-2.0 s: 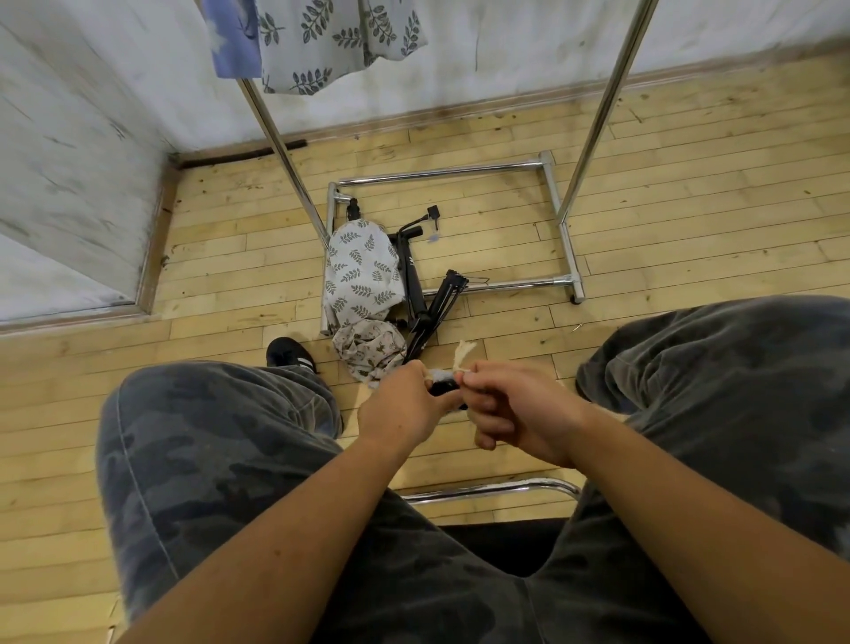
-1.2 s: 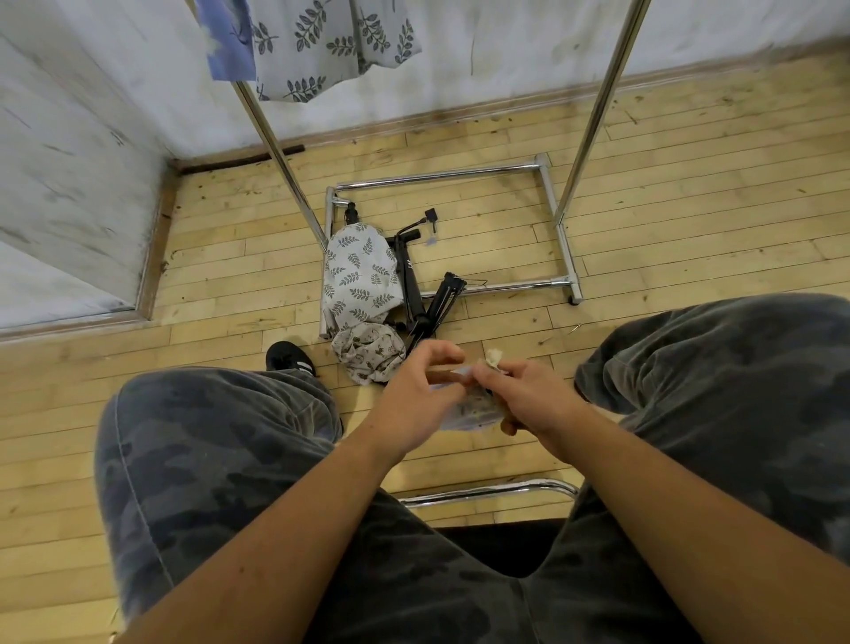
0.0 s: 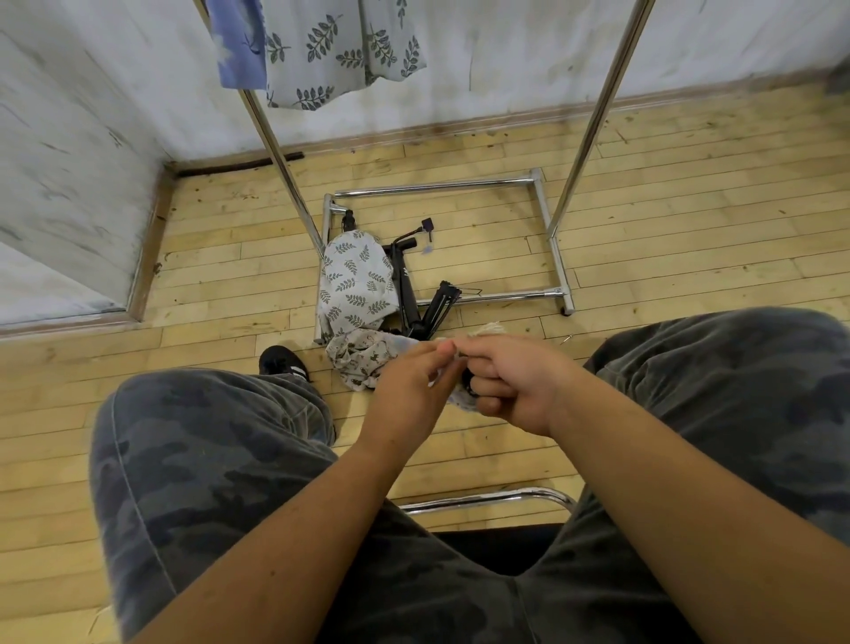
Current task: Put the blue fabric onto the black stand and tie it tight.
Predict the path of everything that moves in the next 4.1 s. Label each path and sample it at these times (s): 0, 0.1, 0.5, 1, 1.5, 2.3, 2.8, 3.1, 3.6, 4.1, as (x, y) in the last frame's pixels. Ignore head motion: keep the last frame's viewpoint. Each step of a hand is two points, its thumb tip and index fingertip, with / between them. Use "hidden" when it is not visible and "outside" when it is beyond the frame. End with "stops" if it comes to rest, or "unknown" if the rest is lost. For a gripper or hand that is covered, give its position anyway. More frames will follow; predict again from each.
blue floral drawstring bag: (462, 396) (460, 395) (472, 425) (475, 398) (465, 418) (465, 415) (453, 420) (459, 407) (458, 414) (469, 372)
black hand pump (stand): (469, 381) (469, 381) (489, 382) (494, 397) (498, 412) hidden hidden hidden hidden (513, 324)
left hand: (458, 358)/(465, 358) (459, 359)/(455, 376) (473, 365)/(483, 358) (479, 370)/(480, 389) (475, 370)/(475, 378) (465, 364)/(473, 376) (465, 361)/(475, 380) (462, 359)/(471, 378) (460, 365)/(465, 386) (469, 290)/(471, 297)
right hand: (457, 338)/(434, 351) (458, 334)/(440, 342) (480, 341)/(469, 344) (475, 361)/(479, 369) (495, 349)/(492, 376) (462, 348)/(467, 379) (460, 354)/(458, 365) (454, 350)/(458, 378) (459, 366)/(460, 368) (481, 288)/(495, 317)

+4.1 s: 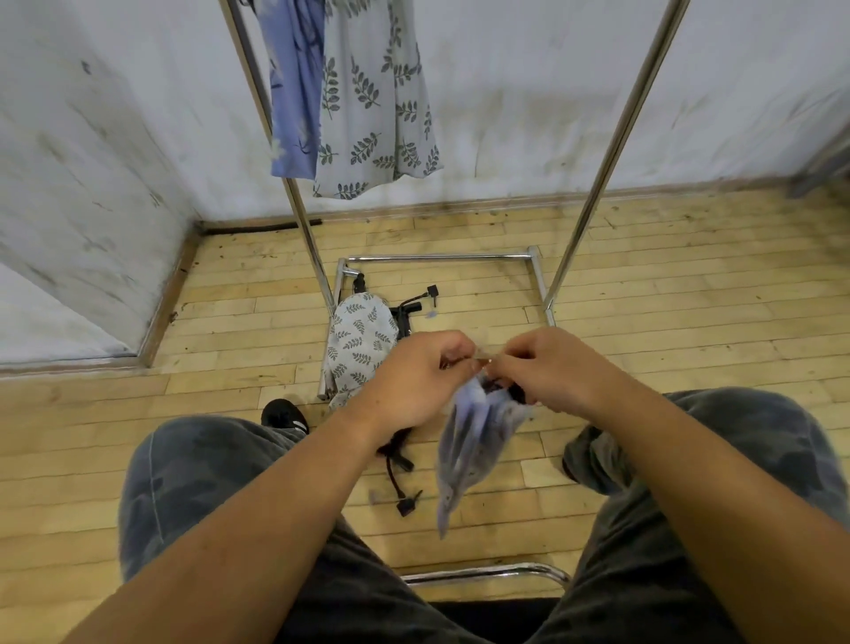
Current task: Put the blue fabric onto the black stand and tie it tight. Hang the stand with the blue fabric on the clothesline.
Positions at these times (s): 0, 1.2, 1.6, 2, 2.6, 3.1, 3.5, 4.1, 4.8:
blue floral drawstring bag: (474, 436) outside outside outside (468, 112) stops
black hand pump (stand): (514, 393) outside outside outside outside hidden hidden hidden hidden
left hand: (477, 361)/(478, 368) outside outside outside (428, 129)/(431, 134) (411, 293)/(413, 296) (398, 347)/(398, 347) (394, 374)/(387, 368) (393, 360)/(393, 357)
right hand: (487, 360)/(499, 387) outside outside outside (478, 192)/(480, 183) (483, 339)/(484, 335) (520, 388)/(520, 385) (537, 408)/(542, 406) (526, 422)/(526, 423)

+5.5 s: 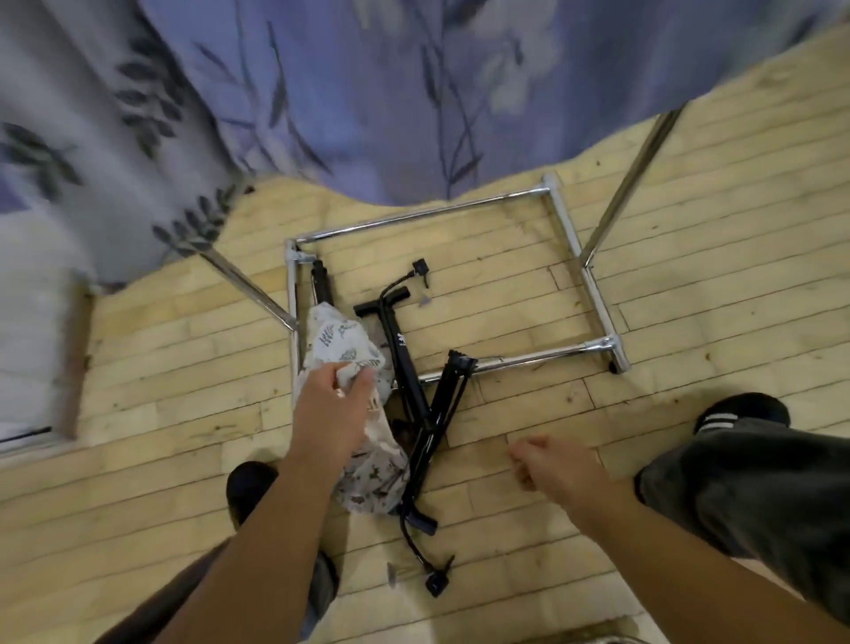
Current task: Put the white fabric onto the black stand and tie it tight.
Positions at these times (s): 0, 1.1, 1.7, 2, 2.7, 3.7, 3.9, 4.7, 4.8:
white leaf-print drawstring bag: (340, 361) outside outside outside outside outside outside outside outside
left hand: (372, 363)/(369, 378) outside outside outside outside outside outside/(508, 642) outside/(490, 613) outside/(493, 620)
right hand: (513, 450)/(509, 465) outside outside outside outside outside outside outside outside

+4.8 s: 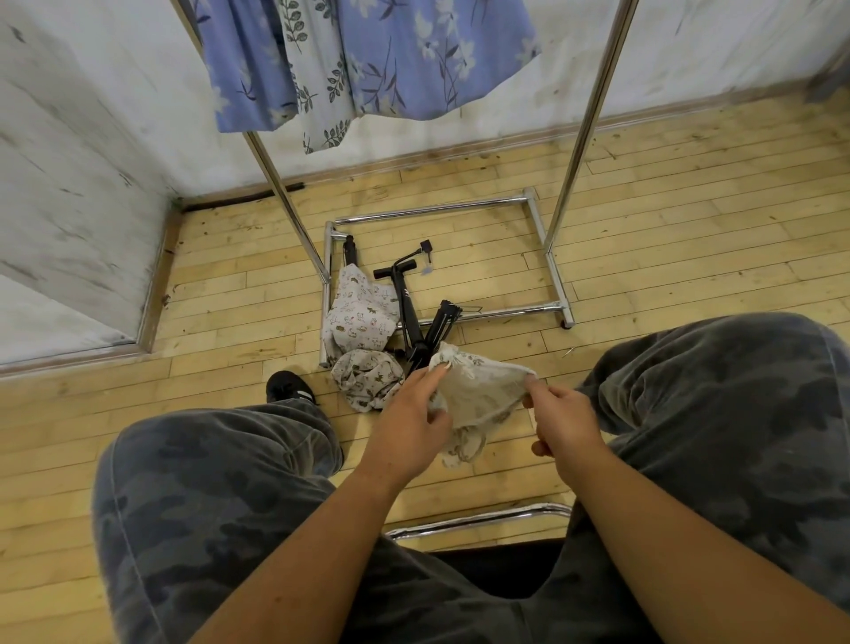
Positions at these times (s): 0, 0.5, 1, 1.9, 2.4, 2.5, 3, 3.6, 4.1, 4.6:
white leaf-print drawstring bag: (475, 396) (463, 402) (471, 395) (469, 405) (489, 381) (489, 375) (483, 380) (481, 375) (489, 367) (484, 397)
black hand pump with hose (stand): (408, 309) (408, 309) (408, 309) (408, 309) (408, 309) (408, 309) (408, 309) (408, 299) (402, 287) (435, 372)
left hand: (438, 407)/(445, 359) (448, 421)/(447, 360) (453, 440)/(446, 360) (436, 398)/(442, 343) (413, 366)/(423, 360) (415, 357)/(419, 348) (430, 363)/(424, 337) (431, 341)/(424, 328) (415, 304)/(413, 298) (435, 367)/(439, 363)
right hand: (528, 374)/(519, 396) (480, 388)/(464, 374) (496, 418)/(484, 360) (494, 371)/(500, 373) (491, 351)/(499, 378) (493, 350)/(503, 377) (491, 366)/(501, 396) (487, 364)/(495, 390) (503, 344)/(500, 346) (484, 401)/(486, 328)

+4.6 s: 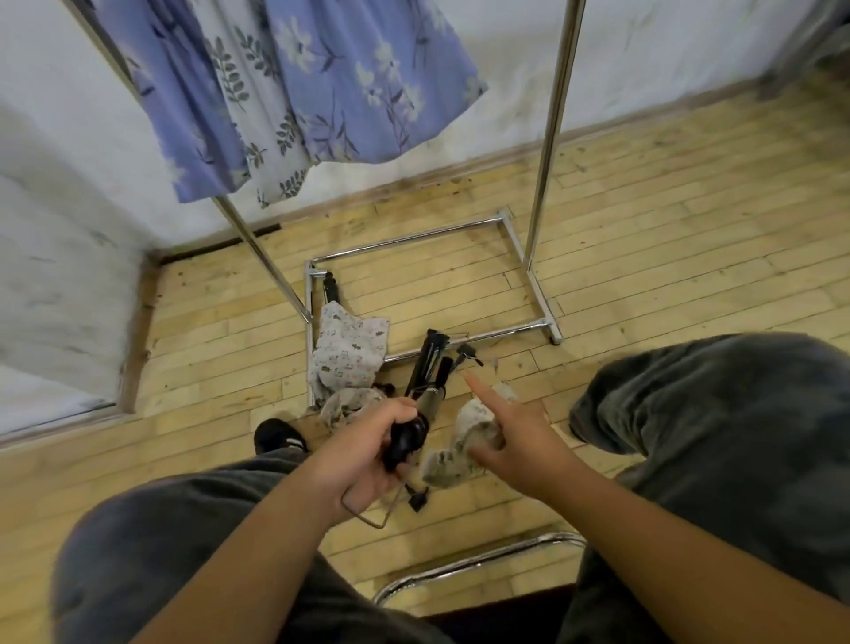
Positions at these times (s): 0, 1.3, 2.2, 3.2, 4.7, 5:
white leaf-print drawstring bag: (471, 436) (457, 468) (390, 519) (381, 459) (437, 441) (450, 447)
black hand pump with hose (stand): (418, 414) (499, 388) (535, 345) (497, 382) (488, 414) (484, 425)
left hand: (415, 411)/(420, 406) (408, 467)/(411, 462) (383, 510)/(366, 467) (378, 454)/(346, 390) (415, 460)/(434, 389) (450, 464)/(446, 388)
right hand: (471, 440)/(466, 362) (501, 385)/(493, 393) (565, 335)/(532, 346) (519, 362)/(505, 377) (470, 428)/(488, 434) (459, 449)/(484, 448)

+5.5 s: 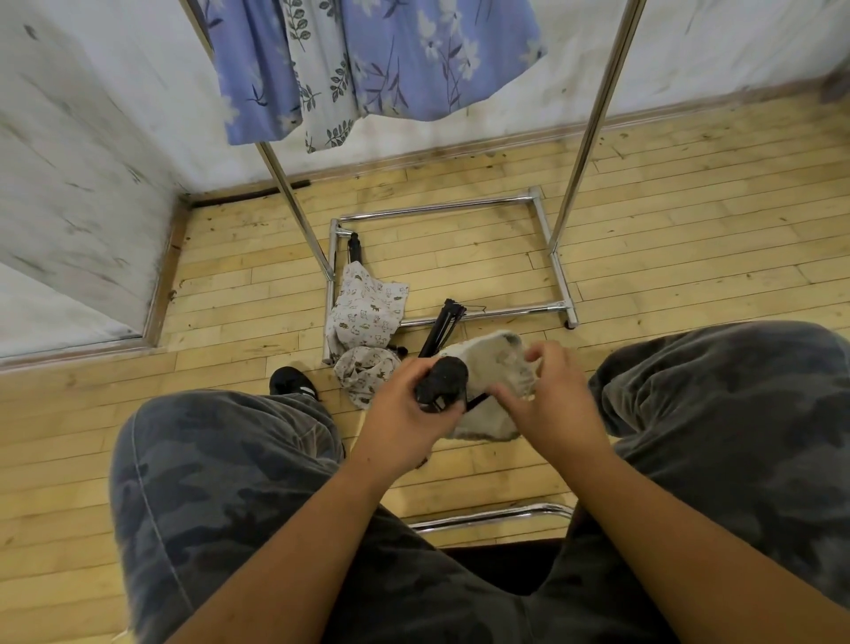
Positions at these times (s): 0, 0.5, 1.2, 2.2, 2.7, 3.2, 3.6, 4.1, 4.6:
white leaf-print drawstring bag: (486, 385) (484, 389) (467, 383) (457, 440) (470, 437) (469, 433) (482, 442) (491, 431) (497, 441)
black hand pump with hose (stand): (444, 382) (434, 376) (428, 378) (423, 393) (470, 394) (472, 401) (494, 434) (507, 434) hidden
left hand: (465, 402)/(460, 372) (455, 392)/(449, 366) (438, 397)/(430, 366) (408, 404)/(407, 392) (440, 395)/(436, 399) (446, 381)/(451, 388) (474, 403)/(480, 396) (469, 398)/(477, 392) (484, 397)/(499, 391)
right hand: (491, 384)/(520, 355) (523, 411)/(532, 412) (514, 359)/(502, 367) (486, 355)/(475, 370) (502, 369)/(487, 367) (500, 372)/(486, 364) (483, 388)/(472, 369) (499, 386)/(487, 381) (488, 379)/(474, 370)

